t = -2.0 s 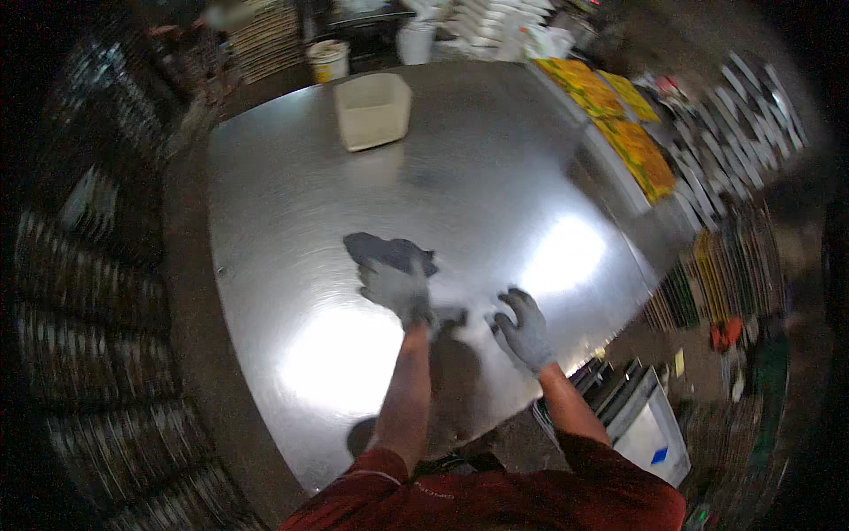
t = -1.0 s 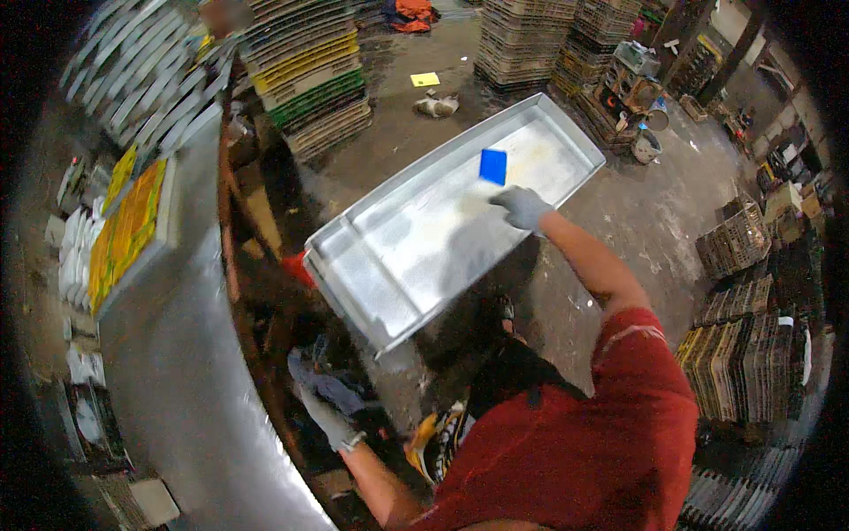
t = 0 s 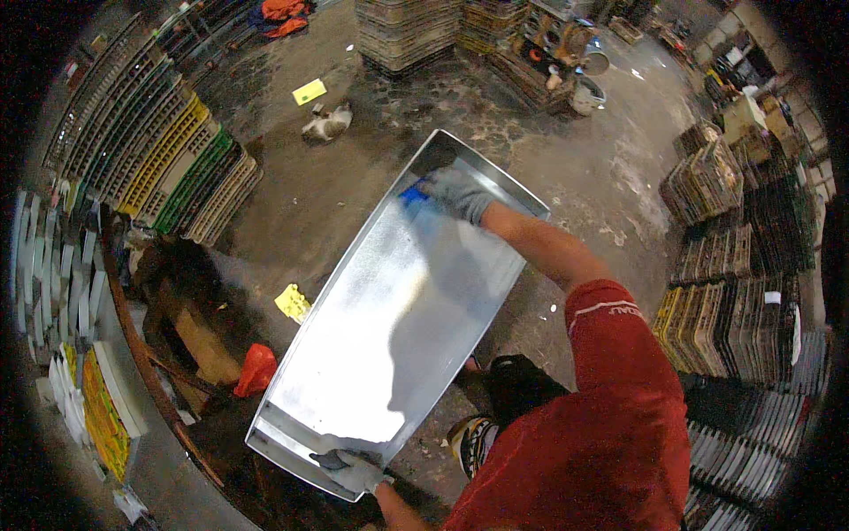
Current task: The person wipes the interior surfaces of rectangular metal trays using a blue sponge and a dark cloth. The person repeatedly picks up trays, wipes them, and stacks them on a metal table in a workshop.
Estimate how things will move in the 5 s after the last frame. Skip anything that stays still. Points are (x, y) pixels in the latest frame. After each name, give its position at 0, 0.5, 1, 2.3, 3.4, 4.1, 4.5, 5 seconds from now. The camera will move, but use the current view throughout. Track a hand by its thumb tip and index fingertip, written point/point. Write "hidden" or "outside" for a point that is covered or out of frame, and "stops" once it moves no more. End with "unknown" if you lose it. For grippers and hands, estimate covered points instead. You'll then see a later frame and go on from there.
dark gray cloth: (334, 461) (339, 456) (326, 463) (321, 473) (297, 405) (474, 199) (404, 375) (485, 206)
blue sponge: (415, 195) (521, 205) (388, 337) (306, 370) (519, 204) (540, 191) (533, 193) (534, 183)
left hand: (337, 453)/(320, 466) (341, 454)/(325, 459) (342, 451)/(325, 450) (345, 449)/(346, 445) (312, 385)/(283, 390) (501, 198)/(493, 197) (419, 405)/(422, 389) (513, 205)/(507, 203)
right hand: (434, 202)/(428, 189) (518, 211)/(518, 210) (419, 325)/(418, 319) (310, 356)/(313, 347) (514, 210)/(514, 198) (539, 196)/(538, 197) (527, 203)/(529, 203) (527, 192)/(526, 190)

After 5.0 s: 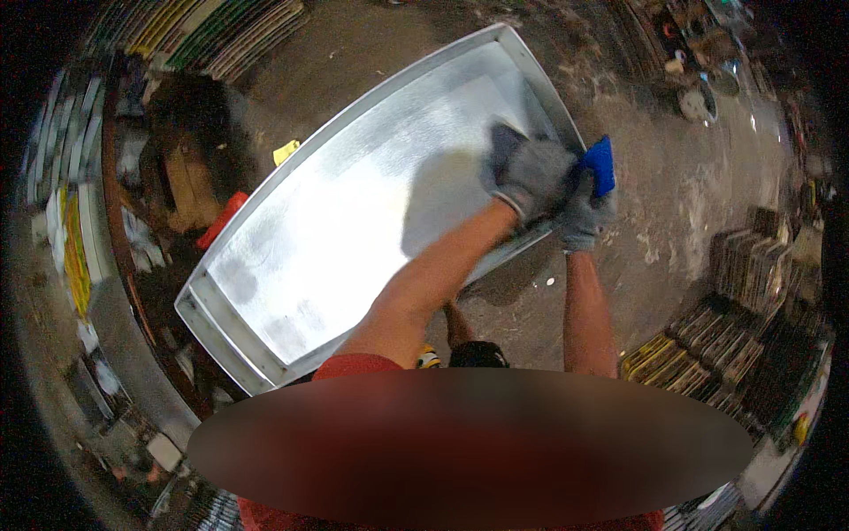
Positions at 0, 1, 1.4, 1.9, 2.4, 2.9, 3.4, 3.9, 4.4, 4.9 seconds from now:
dark gray cloth: (520, 159) (238, 362) (243, 361) (248, 359) stops
blue sponge: (598, 166) (292, 315) (444, 190) (277, 315) (253, 309) (329, 261) (202, 318) (341, 259) (238, 427) (226, 420)
rectangular metal tray: (378, 212) (378, 212) (368, 224) (368, 219) (298, 273) (307, 275) (292, 340) (203, 319) (211, 445) (206, 453)
left hand: (558, 173)/(553, 166) (258, 341)/(250, 321) (257, 295)/(247, 277) (235, 280)/(253, 264) (178, 322)/(163, 296) (163, 412)/(119, 393) (131, 424)/(99, 388) (143, 427)/(113, 404) (299, 485)/(300, 479) (281, 473)/(273, 468)
right hand: (583, 170)/(583, 165) (300, 323)/(305, 315) (416, 180)/(418, 182) (270, 311)/(281, 298) (267, 309)/(275, 292) (340, 275)/(344, 256) (194, 327)/(188, 307) (348, 247)/(339, 229) (230, 428)/(237, 420) (220, 422)/(224, 416)

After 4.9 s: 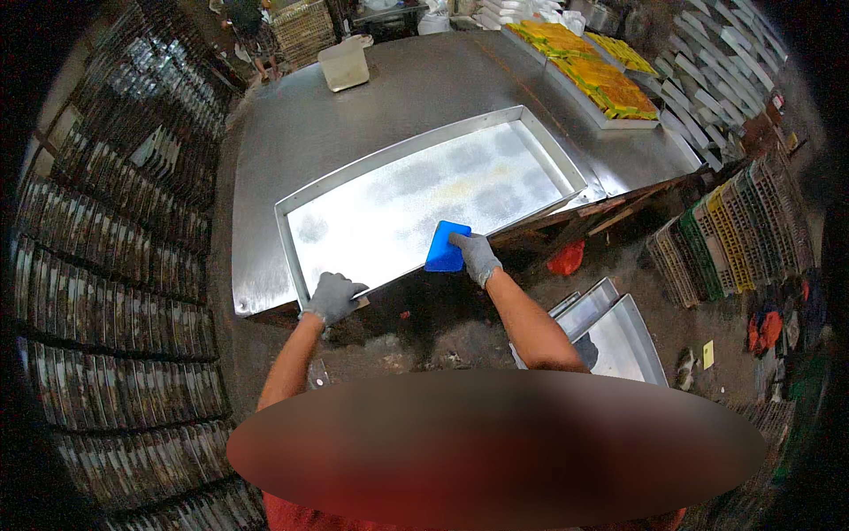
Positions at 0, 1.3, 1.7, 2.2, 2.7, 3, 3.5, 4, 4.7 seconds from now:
dark gray cloth: (584, 352) (583, 356) (580, 351) (524, 310) (533, 282) (444, 326) (510, 303) (601, 321) (652, 451)
blue sponge: (448, 247) (626, 485) (594, 447) (551, 350) (604, 388) (567, 337) (583, 307) (615, 463) (618, 502)
rectangular metal tray: (424, 206) (506, 209) stops
left hand: (357, 305)/(360, 290) (565, 371)/(576, 338) (570, 353)/(572, 333) (520, 300)/(515, 283) (531, 292)/(528, 273) (447, 301)/(451, 311) (507, 285)/(508, 285) (592, 324)/(599, 297) (642, 470)/(647, 464)
right hand: (450, 239)/(450, 244) (627, 483)/(625, 486) (597, 444)/(594, 446) (559, 343)/(551, 342) (606, 389)/(603, 388) (585, 351)/(580, 354) (582, 308)/(577, 316) (612, 457)/(616, 462) (619, 499)/(616, 501)

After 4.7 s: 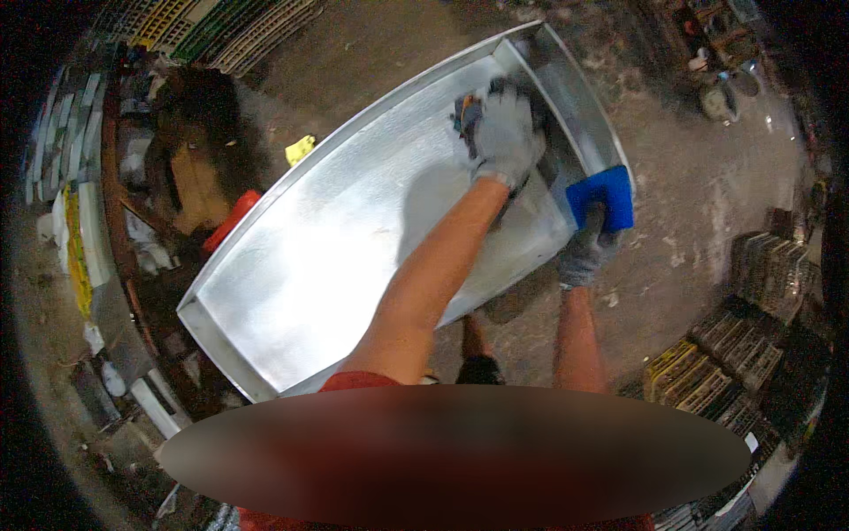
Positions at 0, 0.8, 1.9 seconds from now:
dark gray cloth: (494, 119) (343, 316) (305, 343)
blue sponge: (601, 200) (589, 183) (398, 154)
left hand: (538, 141)/(529, 122) (374, 342)/(387, 324) (316, 330)/(295, 329)
right hand: (592, 203)/(597, 199) (584, 190)/(588, 186) (387, 145)/(393, 144)

